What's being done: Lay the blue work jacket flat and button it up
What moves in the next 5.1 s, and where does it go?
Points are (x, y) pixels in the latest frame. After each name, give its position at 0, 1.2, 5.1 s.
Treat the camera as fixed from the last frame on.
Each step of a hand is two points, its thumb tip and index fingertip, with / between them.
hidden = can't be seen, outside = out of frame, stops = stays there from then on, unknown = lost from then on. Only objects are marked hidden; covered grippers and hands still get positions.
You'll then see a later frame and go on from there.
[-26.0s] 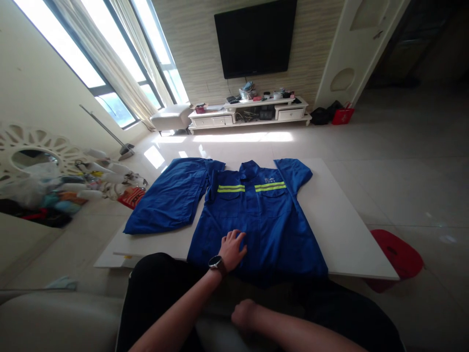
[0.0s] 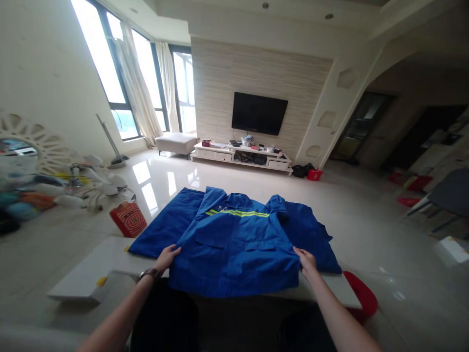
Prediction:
blue work jacket with reflective stripes: (236, 244) (238, 248) (240, 236)
left hand: (187, 249)/(184, 248) (236, 264)/(233, 265) (247, 254)/(251, 258)
right hand: (295, 247)/(298, 250) (246, 351)/(244, 349) (231, 351)/outside

